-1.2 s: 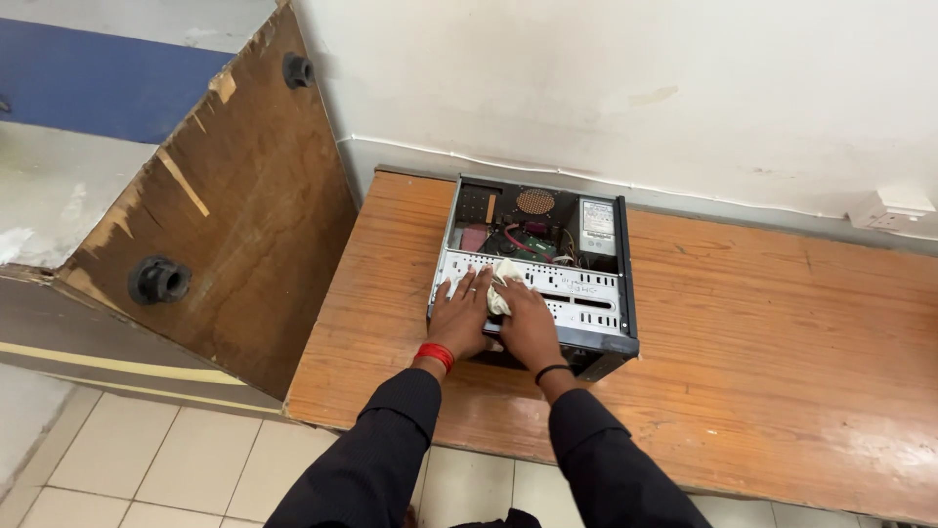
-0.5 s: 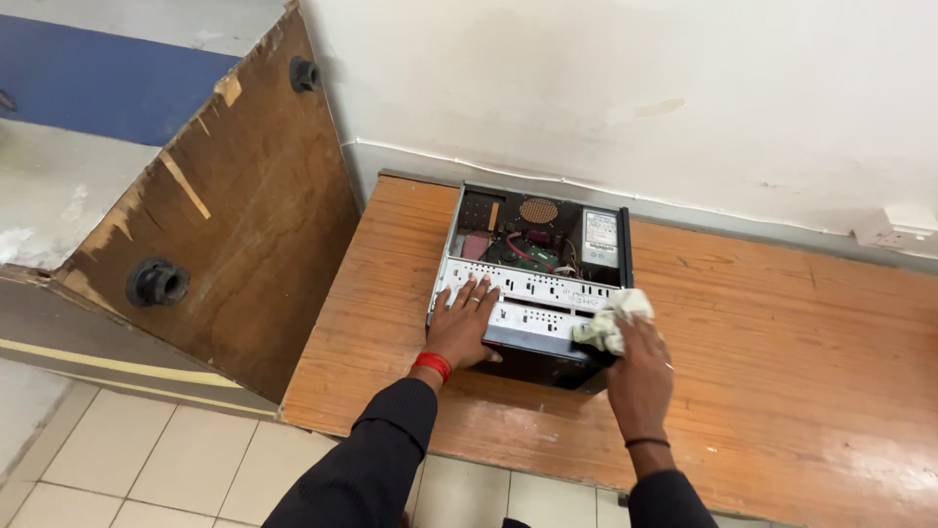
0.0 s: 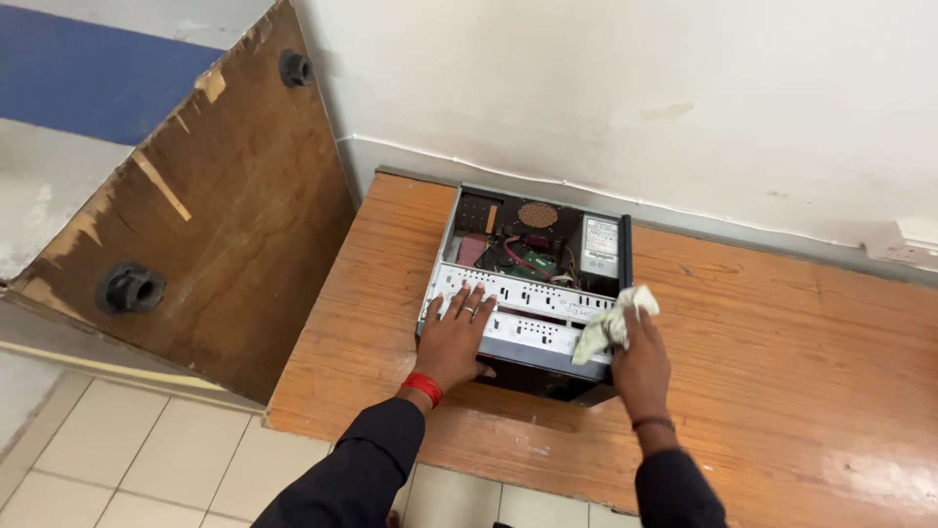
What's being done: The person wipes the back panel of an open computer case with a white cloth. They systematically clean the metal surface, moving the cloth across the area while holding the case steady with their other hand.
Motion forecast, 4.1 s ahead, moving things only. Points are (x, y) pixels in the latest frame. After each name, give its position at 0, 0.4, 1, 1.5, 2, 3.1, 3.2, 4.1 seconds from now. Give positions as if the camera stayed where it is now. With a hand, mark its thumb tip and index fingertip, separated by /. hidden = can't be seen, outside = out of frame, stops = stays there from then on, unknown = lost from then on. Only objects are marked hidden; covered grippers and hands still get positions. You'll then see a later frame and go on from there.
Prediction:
white cloth: (614, 323) (610, 246) (617, 291) (617, 338) (614, 332) (609, 223) (611, 223) (537, 313)
right hand: (622, 348)/(627, 310) (618, 257)/(621, 227) (620, 307)/(623, 283) (624, 349)/(639, 335) (626, 337)/(634, 334) (620, 221)/(635, 227) (620, 221)/(633, 228) (541, 344)/(543, 311)

